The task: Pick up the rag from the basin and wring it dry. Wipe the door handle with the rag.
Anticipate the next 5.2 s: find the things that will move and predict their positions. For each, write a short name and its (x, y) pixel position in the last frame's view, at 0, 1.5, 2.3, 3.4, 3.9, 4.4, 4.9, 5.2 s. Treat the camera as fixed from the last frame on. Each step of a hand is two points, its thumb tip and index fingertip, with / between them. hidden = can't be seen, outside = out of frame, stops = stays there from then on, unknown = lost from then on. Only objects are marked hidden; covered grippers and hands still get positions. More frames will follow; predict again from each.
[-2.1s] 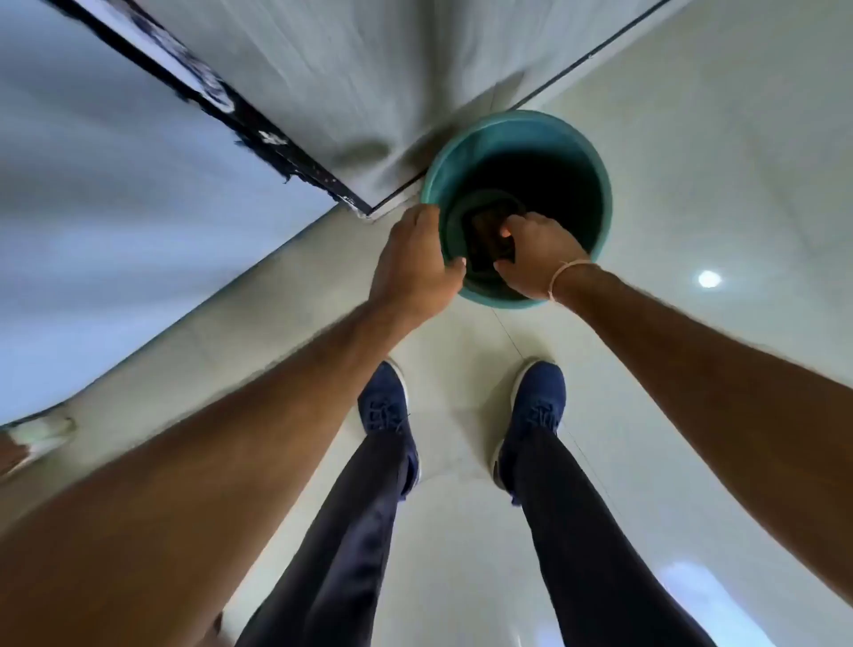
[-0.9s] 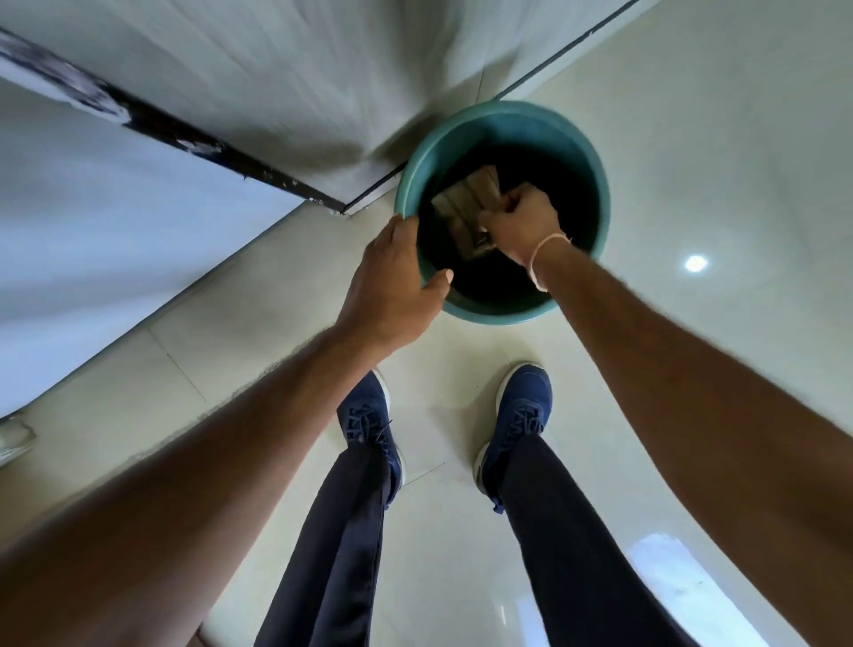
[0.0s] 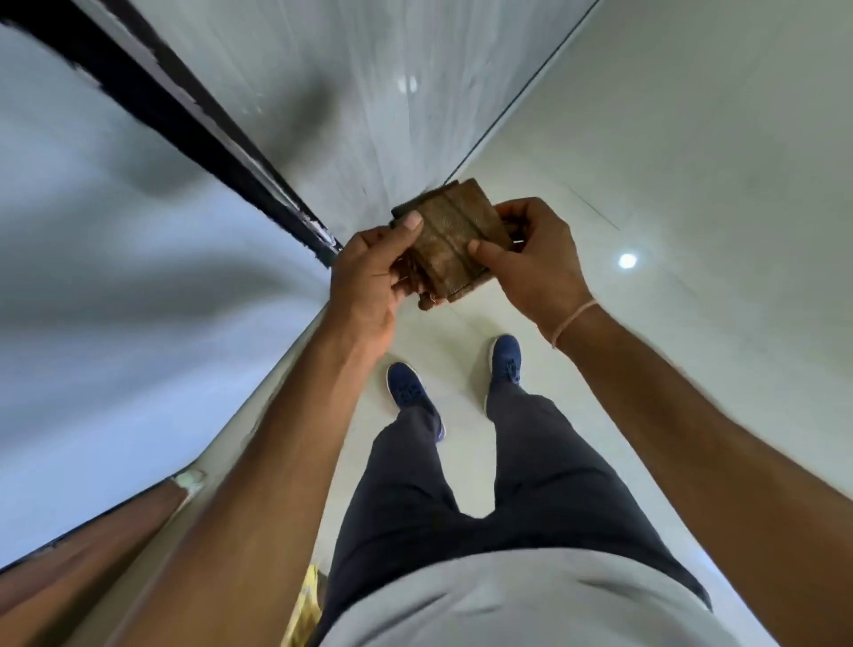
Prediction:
brown rag: (450, 241) outside outside outside outside outside outside outside
left hand: (416, 226)/(424, 231) outside outside outside outside outside outside outside
right hand: (473, 247)/(490, 222) outside outside outside outside outside outside outside

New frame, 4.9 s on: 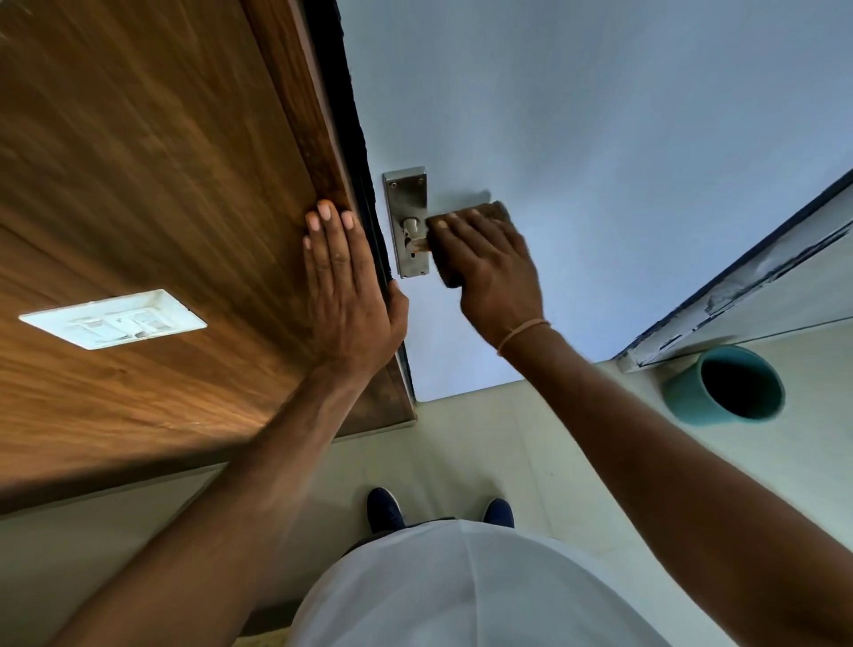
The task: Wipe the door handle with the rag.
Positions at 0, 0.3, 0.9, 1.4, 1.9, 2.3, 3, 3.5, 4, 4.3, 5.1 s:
brown rag: (462, 236) (456, 237) (426, 230) (425, 237) (432, 235) (426, 235) (461, 248) (470, 244) (481, 241) (490, 270) (446, 272)
right hand: (468, 260)/(447, 217) (454, 264)/(441, 220) (423, 246)/(413, 237) (422, 246)/(419, 241) (432, 243)/(429, 238) (418, 241)/(407, 227) (471, 240)/(460, 217) (484, 241)/(479, 219) (483, 246)/(493, 222) (505, 257)/(503, 241) (470, 267)/(438, 250)

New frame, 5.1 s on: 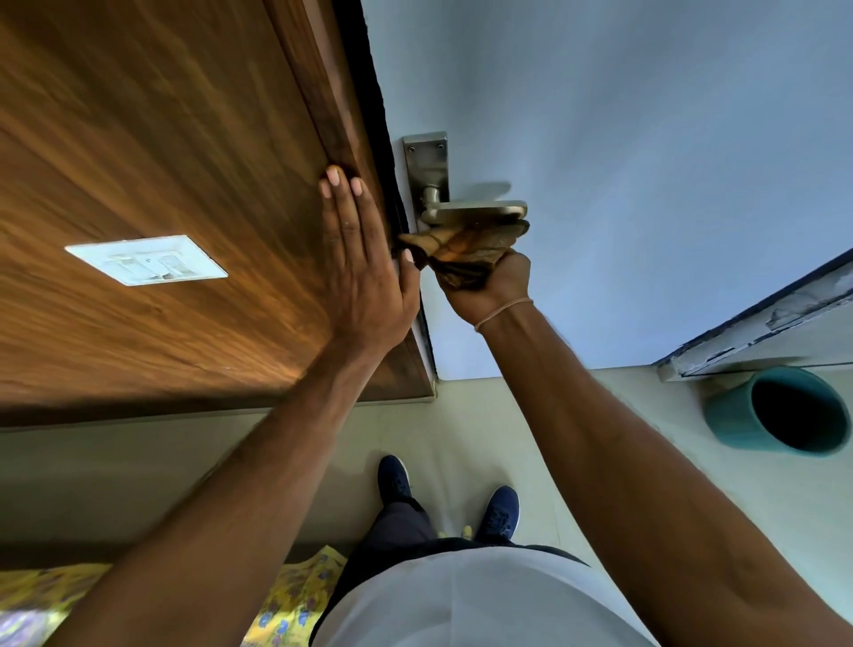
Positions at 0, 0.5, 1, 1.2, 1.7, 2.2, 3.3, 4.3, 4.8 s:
brown rag: (464, 247) (440, 211) (477, 207) (449, 208) (467, 204) (499, 204) (468, 216) (446, 185) (434, 216)
right hand: (488, 244)/(459, 223) (441, 247)/(449, 214) (478, 243)/(483, 199) (449, 244)/(453, 203) (480, 216)/(467, 186) (522, 215)/(512, 192) (478, 210)/(476, 191) (405, 216)/(411, 230) (445, 210)/(446, 180)

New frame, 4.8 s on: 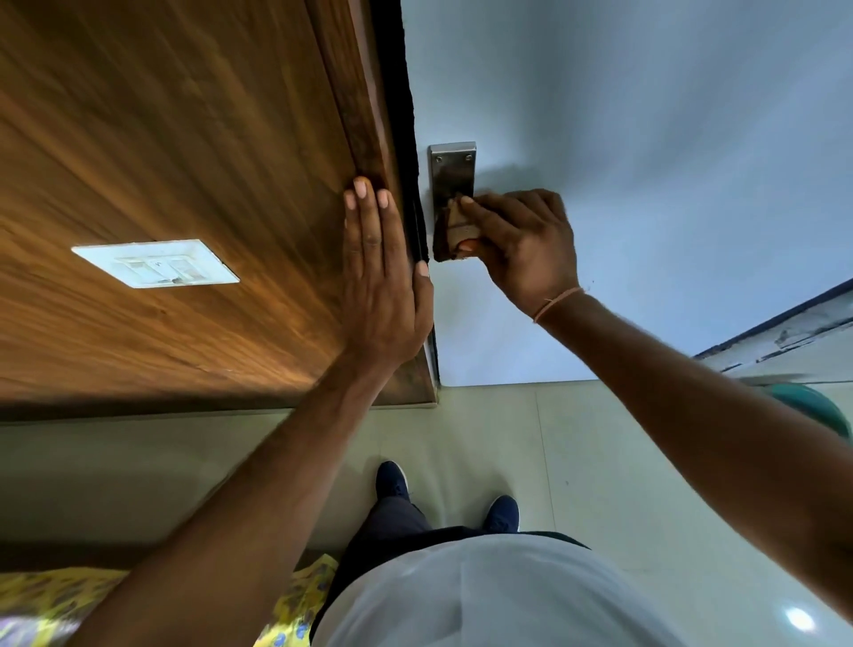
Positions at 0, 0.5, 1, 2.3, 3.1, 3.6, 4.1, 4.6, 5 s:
brown rag: (458, 228) (456, 218) (463, 231) (454, 228) (513, 234) (496, 234) (465, 234) (534, 221) (452, 214)
left hand: (413, 258)/(373, 200) (417, 255)/(373, 197) (416, 255)/(372, 200) (418, 254)/(371, 197) (434, 257)/(374, 202) stops
right hand: (470, 222)/(472, 192) (470, 222)/(445, 206) (485, 226)/(491, 191) (466, 232)/(479, 207) (532, 228)/(521, 213) (499, 258)/(511, 223) (474, 222)/(468, 209) (525, 251)/(538, 219) (445, 253)/(443, 225)

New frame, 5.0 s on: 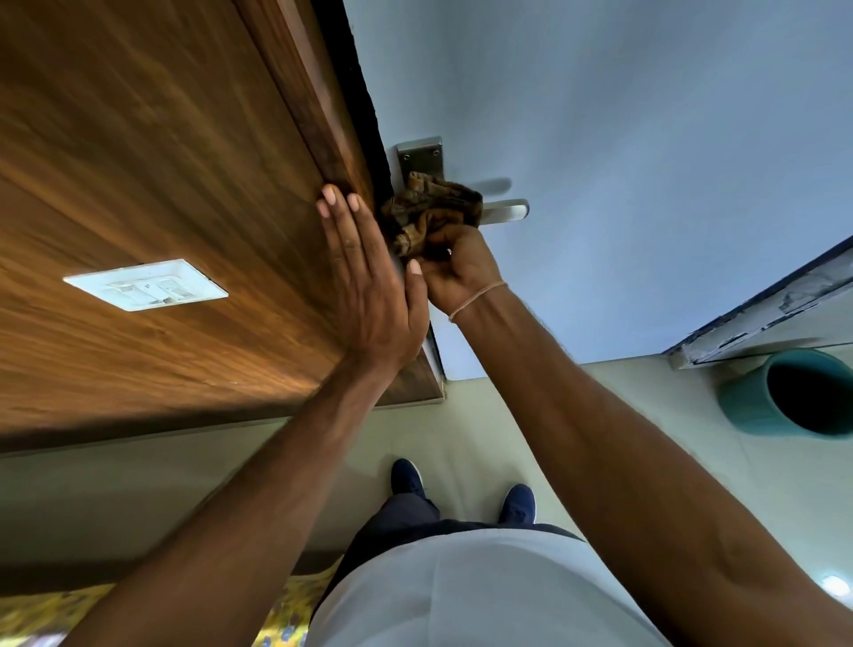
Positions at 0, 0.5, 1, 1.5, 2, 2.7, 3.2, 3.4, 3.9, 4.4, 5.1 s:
brown rag: (431, 211) (439, 200) (501, 211) (458, 206) (456, 194) (438, 203) (451, 204) (495, 206) (545, 276) (550, 288) (612, 312)
left hand: (408, 256)/(345, 207) (406, 255)/(346, 206) (408, 257)/(345, 206) (409, 256)/(346, 205) (404, 254)/(346, 205) (405, 253)/(346, 203) (405, 255)/(346, 205) (407, 253)/(346, 206) (441, 267)/(378, 220) (501, 274)/(515, 303) (540, 270)/(552, 278)
right hand: (426, 250)/(423, 223) (424, 244)/(426, 215) (515, 245)/(505, 208) (455, 219)/(442, 209) (454, 213)/(437, 211) (422, 210)/(420, 189) (447, 214)/(427, 207) (503, 204)/(489, 199) (561, 257)/(561, 244) (578, 242)/(544, 262) (692, 319)/(650, 281)

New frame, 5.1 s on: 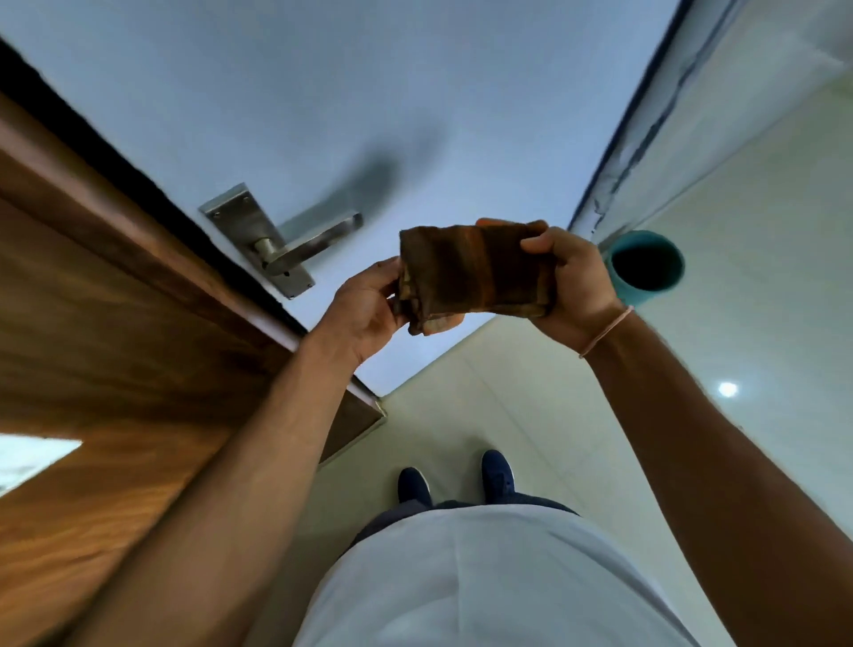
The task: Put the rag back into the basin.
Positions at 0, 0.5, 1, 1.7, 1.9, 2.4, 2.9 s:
brown rag: (473, 273) (636, 301) (733, 303) (815, 206) (818, 175) (806, 182) (686, 246)
left hand: (400, 264)/(414, 266) (562, 256)/(563, 278) (721, 277)/(727, 273) (795, 189)/(808, 175) (788, 144)/(792, 147) (788, 142)/(779, 171) (676, 237)/(662, 236)
right hand: (530, 253)/(487, 236) (715, 279)/(693, 270) (763, 282)/(737, 289) (831, 189)/(810, 190) (831, 175)/(828, 169) (816, 175)/(812, 171) (696, 243)/(692, 240)

